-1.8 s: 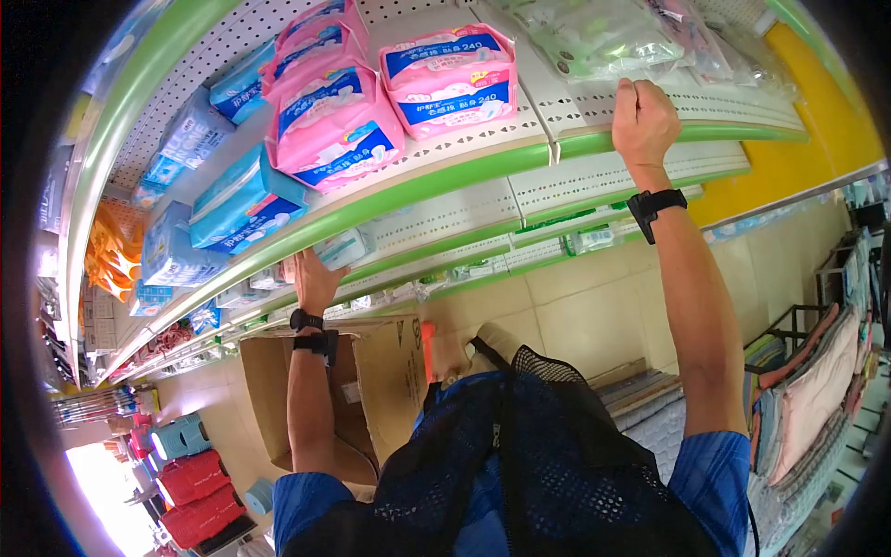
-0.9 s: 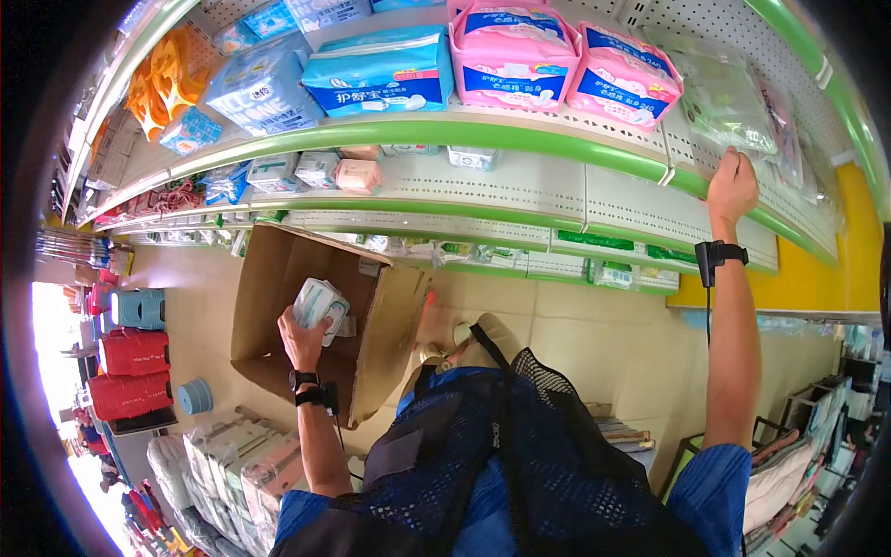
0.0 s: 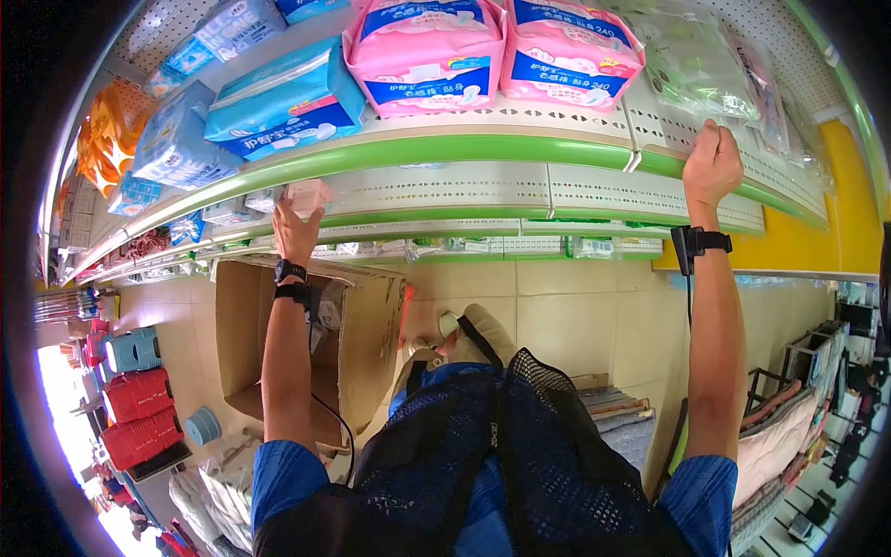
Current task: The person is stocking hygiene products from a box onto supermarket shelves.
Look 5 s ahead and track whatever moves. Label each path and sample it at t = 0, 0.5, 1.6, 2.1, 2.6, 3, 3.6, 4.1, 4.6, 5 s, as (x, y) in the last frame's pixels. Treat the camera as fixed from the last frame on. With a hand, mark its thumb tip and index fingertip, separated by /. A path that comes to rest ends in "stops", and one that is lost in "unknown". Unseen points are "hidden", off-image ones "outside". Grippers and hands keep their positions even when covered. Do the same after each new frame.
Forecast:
small pink pack: (309, 195) (310, 191) (261, 294) hidden hidden hidden hidden hidden hidden hidden
small white patterned pack: (265, 199) (265, 199) (265, 199) (265, 199) (274, 197) (272, 199) (261, 209) (246, 286) (303, 321) (303, 321)
left hand: (320, 206)/(290, 194) (326, 192)/(291, 191) (259, 306)/(261, 307) (257, 277)/(236, 280) (281, 206)/(252, 197) (289, 189)/(246, 188) (276, 212)/(244, 219) (245, 329)/(247, 317) (232, 273)/(205, 279) (232, 195)/(199, 210)

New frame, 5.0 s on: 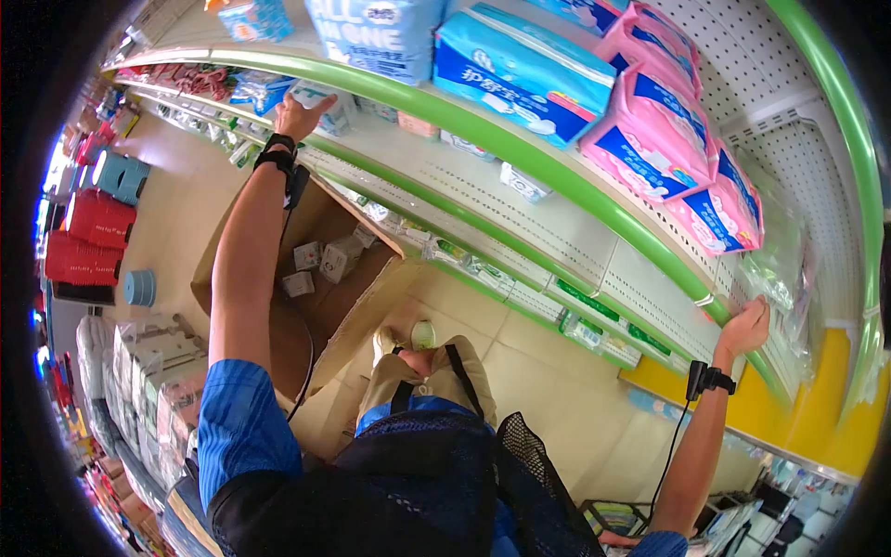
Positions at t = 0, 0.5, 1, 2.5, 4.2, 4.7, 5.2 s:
larger white pack with teal and pink print: (323, 109) (313, 105) (312, 104) (282, 150) hidden hidden hidden
left hand: (334, 97)/(287, 87) (320, 96)/(299, 101) (314, 93)/(297, 85) (264, 157)/(262, 154) unknown

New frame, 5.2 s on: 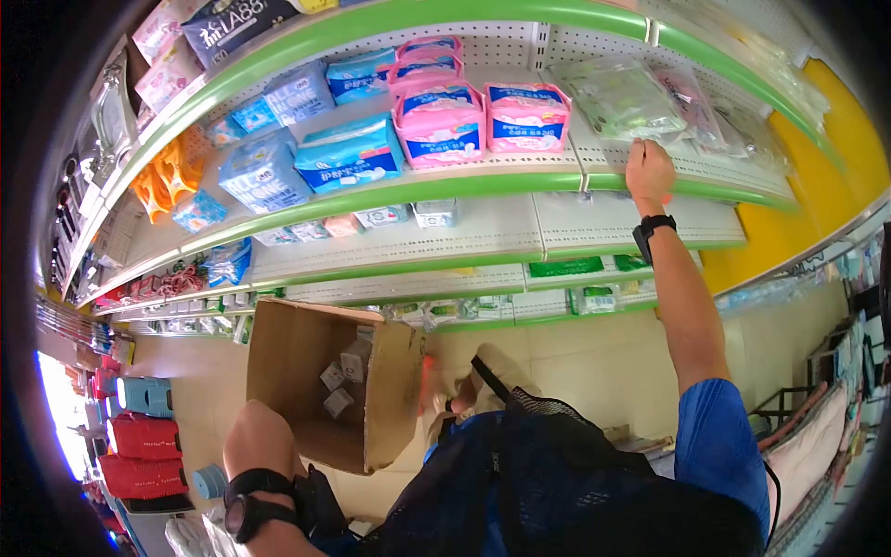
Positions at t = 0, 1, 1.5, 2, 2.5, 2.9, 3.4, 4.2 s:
left hand: outside (400, 420)/(401, 420) (470, 509)/(475, 512) (467, 491)/(475, 495) (464, 504)/(468, 505) (469, 494)/(466, 495) (433, 486)/(443, 481) (450, 491)/(456, 490)
right hand: (639, 136)/(640, 148) (633, 145)/(633, 154) (636, 150)/(638, 165) (616, 235)/(607, 236) (504, 396)/(505, 389) (496, 351)/(498, 348) (350, 383)/(338, 372) (374, 378)/(366, 377)

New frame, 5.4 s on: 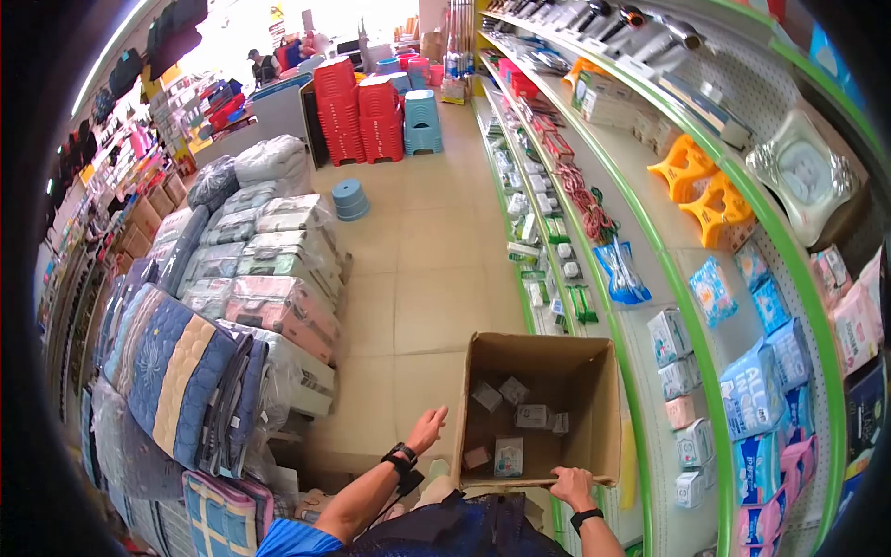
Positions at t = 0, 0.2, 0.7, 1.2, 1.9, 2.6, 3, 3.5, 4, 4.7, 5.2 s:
open cardboard box: (539, 412) (538, 413) (537, 413) (537, 410) (530, 408) (525, 389) (530, 387) (532, 389) (552, 402) stops
larger white pack with teal and pink print: (508, 457) (508, 457) (508, 457) (508, 457) (508, 457) (503, 465) (503, 457) (511, 420) (529, 429) (527, 405) (535, 383)
left hand: (441, 405)/(445, 413) (459, 402)/(465, 408) (473, 416)/(459, 414) (470, 418)/(460, 416) (475, 420)/(464, 414) (474, 420)/(462, 413) (473, 418)/(463, 413) (471, 418)/(464, 415) (502, 422)/(471, 393) (519, 409)/(499, 380) (509, 380)/(508, 364)
right hand: (558, 479)/(554, 470) (559, 477)/(557, 472) (543, 479)/(545, 466) (532, 423)/(538, 418) (524, 417)/(531, 411) (490, 443)/(501, 432) (493, 439)/(509, 431) (514, 409)/(532, 391) (535, 420)/(557, 394) (563, 396)/(559, 382) (565, 415)/(554, 381)

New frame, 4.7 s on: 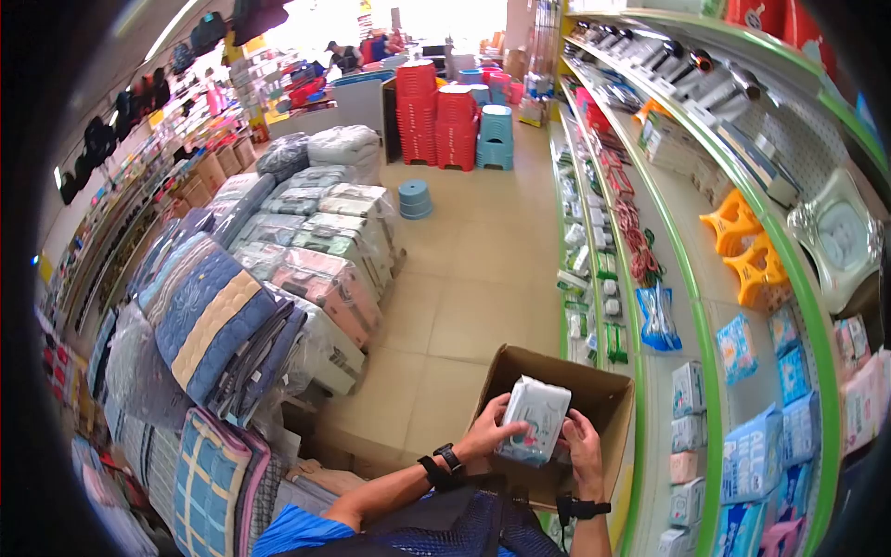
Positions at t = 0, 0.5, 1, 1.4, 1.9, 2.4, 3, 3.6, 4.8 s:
open cardboard box: (557, 425) (557, 425) (557, 425) (557, 425) (564, 429) (558, 429) (559, 432) (567, 435) (543, 436)
larger white pack with teal and pink print: (533, 421) (543, 400) (555, 399) (596, 411) (671, 392) stops
left hand: (525, 423)/(514, 392) (521, 391)/(525, 378) (526, 390)/(534, 378) (484, 413)/(466, 385) (483, 431)/(476, 412) (481, 431)/(473, 414) (481, 431)/(470, 416) (477, 429)/(471, 420) (472, 432)/(468, 421)
right hand: (569, 419)/(570, 408) (563, 435)/(564, 404) (572, 429)/(572, 406) (607, 433)/(615, 417) (663, 405)/(689, 392) (664, 403)/(686, 387) (671, 411)/(687, 392) (597, 472)/(617, 467) (591, 514)/(585, 520)

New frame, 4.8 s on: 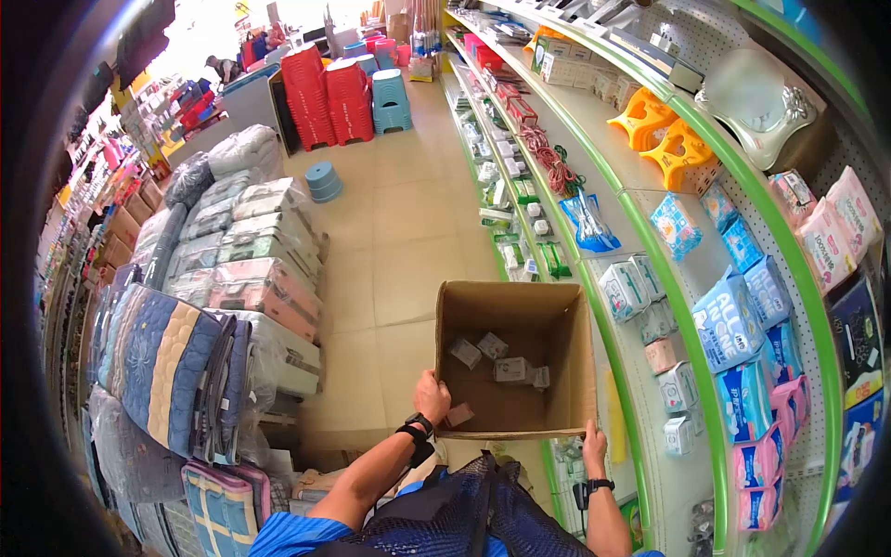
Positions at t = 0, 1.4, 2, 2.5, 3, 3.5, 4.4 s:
open cardboard box: (514, 359) (539, 362) (553, 364) (544, 365) (541, 365) (540, 362) (512, 361)
right hand: (589, 422)/(586, 431) (579, 415)/(606, 396) (584, 421)/(606, 397) (590, 414)/(597, 408) (592, 412)/(598, 408) (592, 414)/(600, 405) (587, 425)/(596, 422)

